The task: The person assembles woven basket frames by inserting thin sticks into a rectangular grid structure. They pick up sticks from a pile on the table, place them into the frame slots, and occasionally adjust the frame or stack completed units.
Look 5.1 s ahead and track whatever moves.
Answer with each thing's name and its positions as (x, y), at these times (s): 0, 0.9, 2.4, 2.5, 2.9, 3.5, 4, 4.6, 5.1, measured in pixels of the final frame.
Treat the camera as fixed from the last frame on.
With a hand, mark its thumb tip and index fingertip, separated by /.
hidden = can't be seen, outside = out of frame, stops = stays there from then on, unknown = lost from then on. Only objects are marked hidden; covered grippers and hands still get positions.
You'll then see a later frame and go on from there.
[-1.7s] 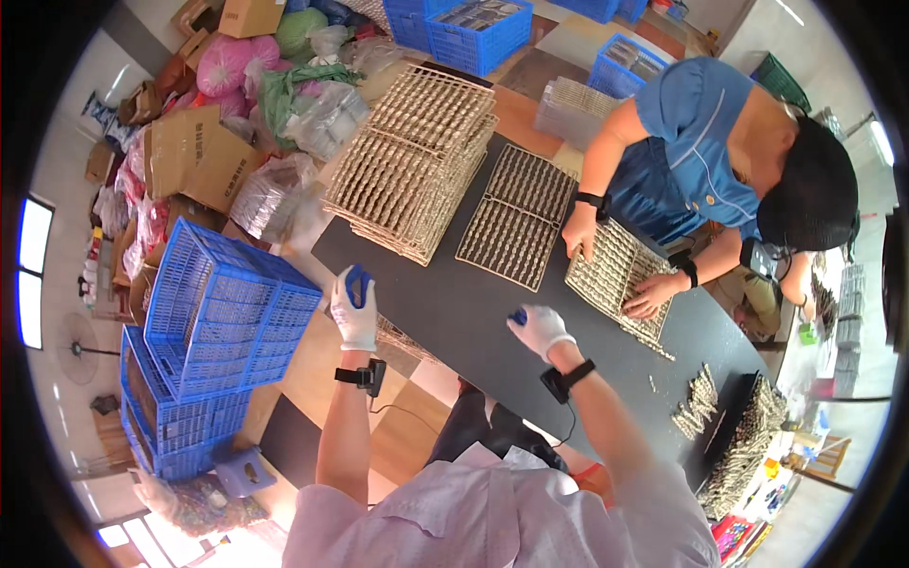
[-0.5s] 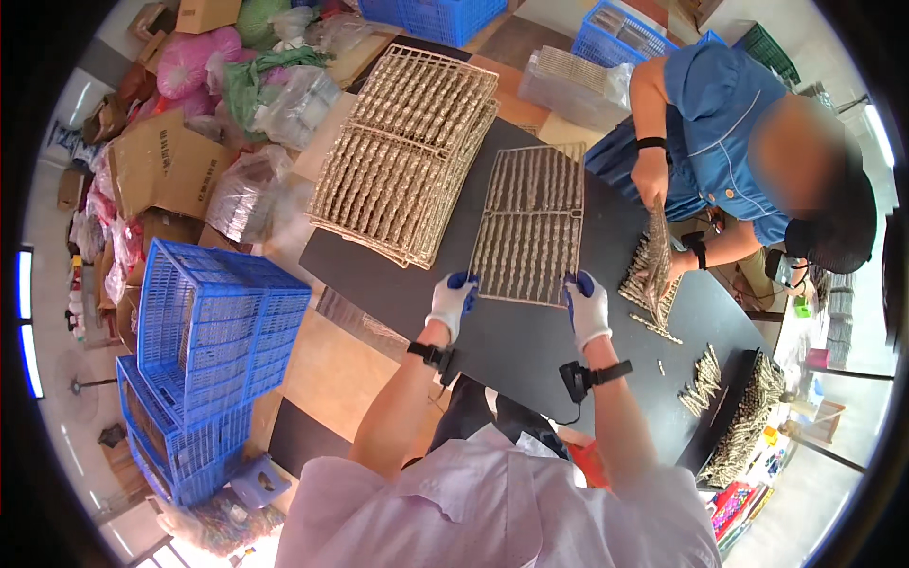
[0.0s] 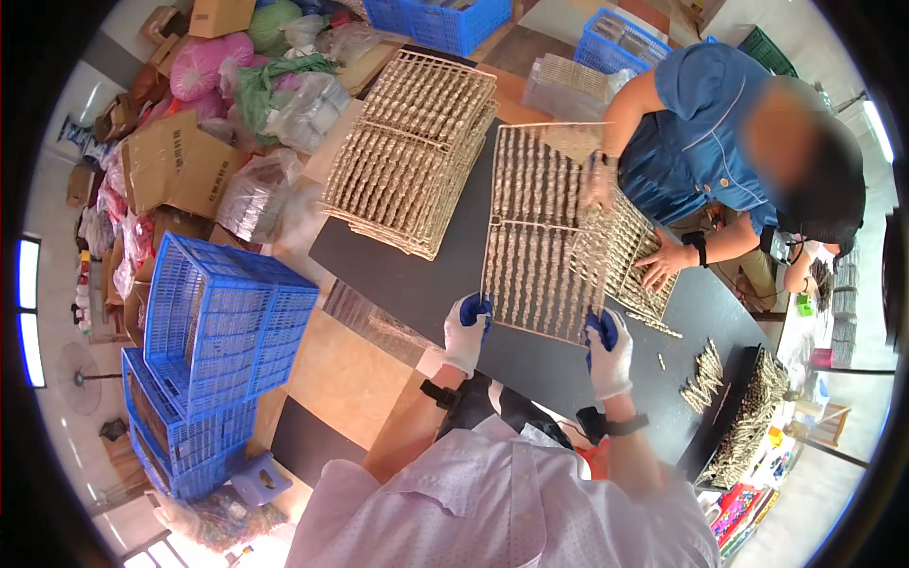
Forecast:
gold grid frame of twisted sticks: (548, 227) (414, 140) (417, 145) (413, 147) (415, 146) (422, 143) (428, 135) (448, 209) (582, 381)
gold grid frame of twisted sticks: hidden hidden hidden hidden hidden hidden (410, 127) (459, 224) (563, 383)
left hand: (480, 312)/(480, 296) (329, 195)/(325, 186) (381, 217)/(358, 206) (386, 216)/(359, 208) (392, 216)/(361, 210) (397, 215)/(364, 214) (386, 212)/(356, 211) (381, 275)/(338, 254) (489, 361)/(482, 340)
right hand: (591, 327)/(593, 312) (461, 194)/(477, 198) (463, 74)/(483, 60) (456, 83)/(476, 66) (452, 82)/(472, 61) (452, 67)/(472, 52) (471, 52)/(475, 40) (588, 189)/(584, 154) (628, 398)/(633, 384)

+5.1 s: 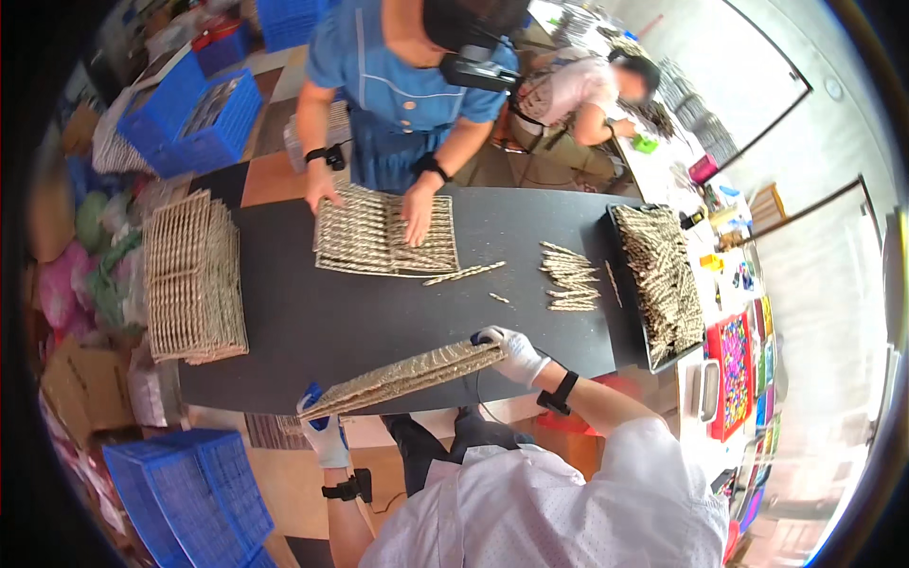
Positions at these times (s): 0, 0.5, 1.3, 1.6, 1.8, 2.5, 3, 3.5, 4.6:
gold grid frame of twisted sticks: (402, 373) (415, 386) (412, 363) (417, 357) stops
left hand: (335, 406)/(314, 392) (336, 410)/(326, 393) (353, 375)/(326, 362) (407, 361)/(388, 341) (422, 352)/(406, 327) (409, 347)/(396, 328) (410, 348)/(398, 327) stops
right hand: (487, 356)/(479, 341) (489, 380)/(482, 362) (477, 339)/(482, 335) (481, 332)/(487, 329) (486, 332)/(488, 330) (477, 339)/(484, 343) (477, 321)/(486, 326) (478, 317)/(488, 316) (446, 380)/(439, 354)

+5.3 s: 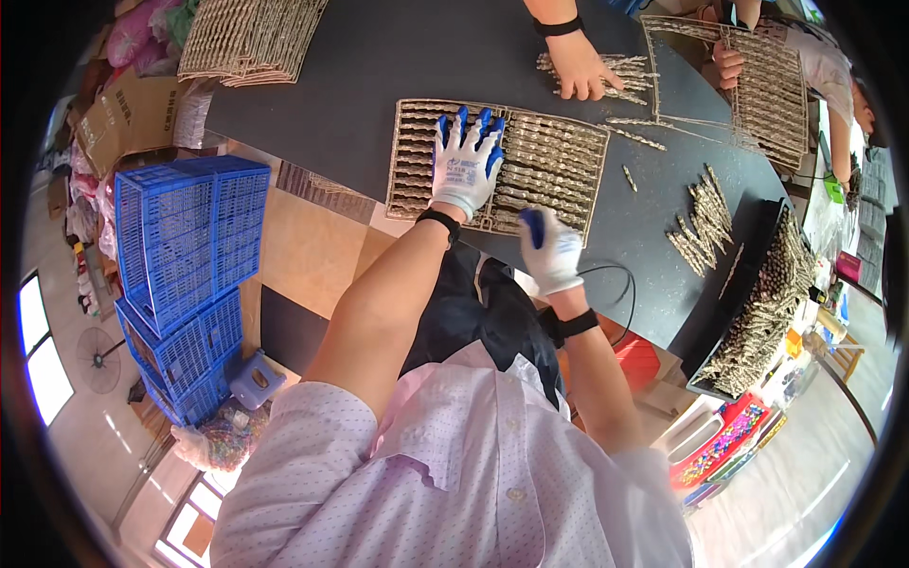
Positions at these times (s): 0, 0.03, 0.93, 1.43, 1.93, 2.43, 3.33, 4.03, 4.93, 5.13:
right hand: (523, 220)/(534, 209) (534, 219)/(543, 216) (592, 234)/(597, 235) (591, 235)/(597, 234) stops

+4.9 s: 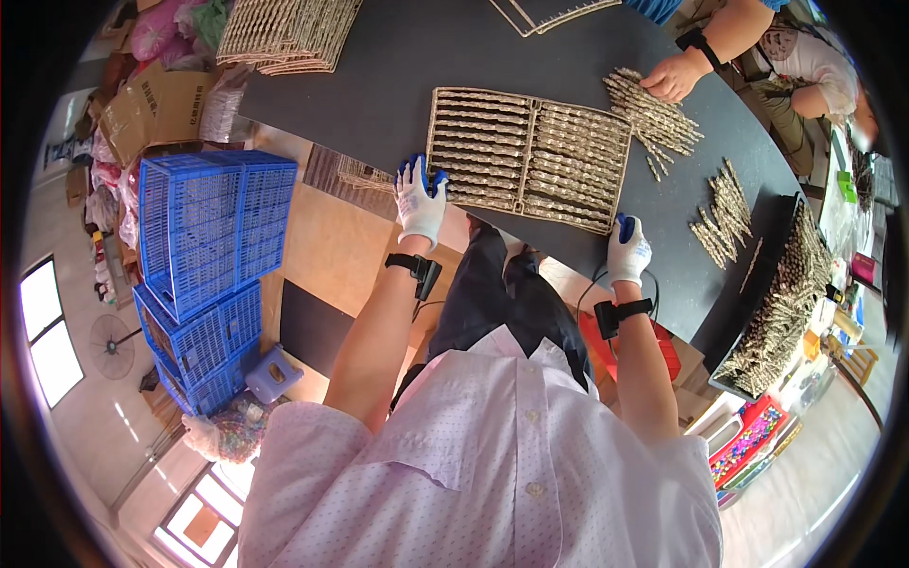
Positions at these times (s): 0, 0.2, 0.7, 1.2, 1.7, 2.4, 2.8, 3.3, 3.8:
gold grid frame of twisted sticks: (528, 156) (528, 156) (528, 156) (527, 156) (532, 156) (543, 167) (514, 142) (424, 86) (392, 76)
left hand: (443, 177)/(418, 156) (442, 177)/(418, 156) (442, 174)/(417, 155) (424, 159)/(419, 154) (427, 160)/(438, 150) (417, 171)/(434, 162) (382, 163)/(404, 152) (329, 163)/(346, 148) (338, 143)/(351, 131)

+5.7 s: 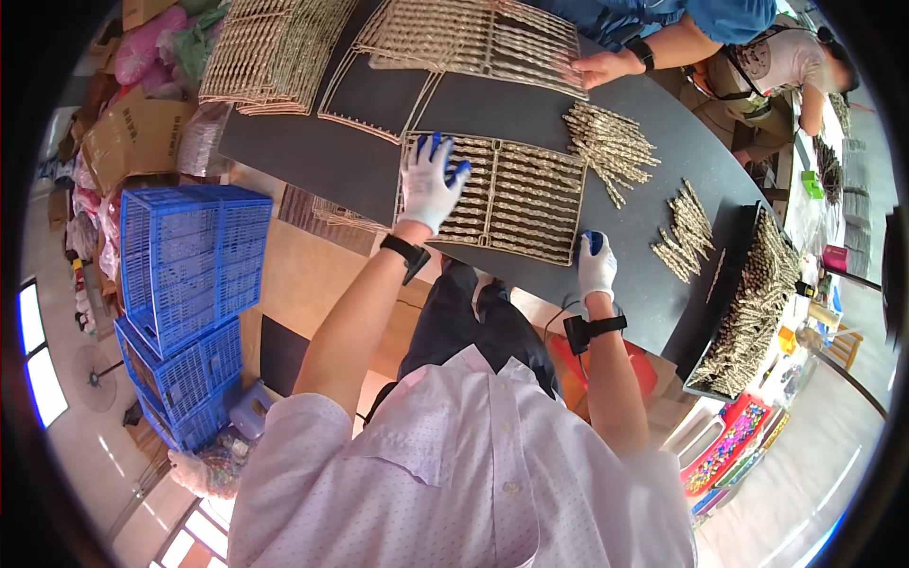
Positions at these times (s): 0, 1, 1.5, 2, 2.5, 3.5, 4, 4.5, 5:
gold grid frame of twisted sticks: (491, 196) (498, 222) (501, 228) (499, 219) (495, 216) (500, 219) stops
left hand: (465, 167)/(448, 139) (502, 228)/(491, 191) (499, 232)/(492, 200) (497, 232)/(489, 202) (496, 225)/(484, 195) (456, 227)/(424, 203) (444, 235)/(443, 231) (424, 249)/(426, 242) (428, 251)/(428, 241)
right hand: (585, 237)/(593, 236) (590, 227)/(593, 227) (589, 229)/(593, 229) (578, 169)/(582, 173) (582, 191)/(587, 193) (526, 225)/(534, 190) (526, 225)/(533, 189) (519, 222)/(523, 189) (535, 256)/(519, 193)

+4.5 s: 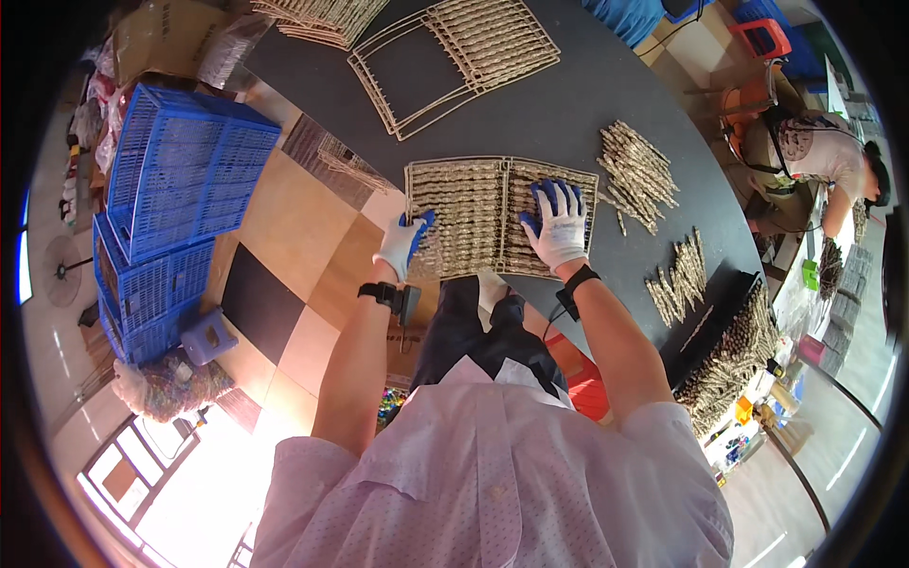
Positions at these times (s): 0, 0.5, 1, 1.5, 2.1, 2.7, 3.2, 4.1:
gold grid frame of twisted sticks: (503, 216) (504, 215) (510, 219) (508, 214) (505, 215) (500, 207) (476, 218) (462, 209)
bunch of gold twisted sticks: hidden (548, 218) (546, 213) (550, 204) (553, 200) (562, 198) (656, 220) (708, 373)
left hand: (423, 217)/(426, 210) (427, 220)/(429, 210) (433, 239)/(431, 221) (429, 232)/(427, 214) (421, 237)/(421, 216) (417, 210)/(419, 200) (402, 231)/(405, 221) (389, 223)/(401, 220)
right hand: (526, 219)/(540, 187) (532, 257)/(535, 190) (538, 241)/(546, 189) (537, 233)/(540, 189) (535, 219)/(538, 181) (551, 210)/(556, 176) (669, 208)/(665, 197) (700, 384)/(727, 359)

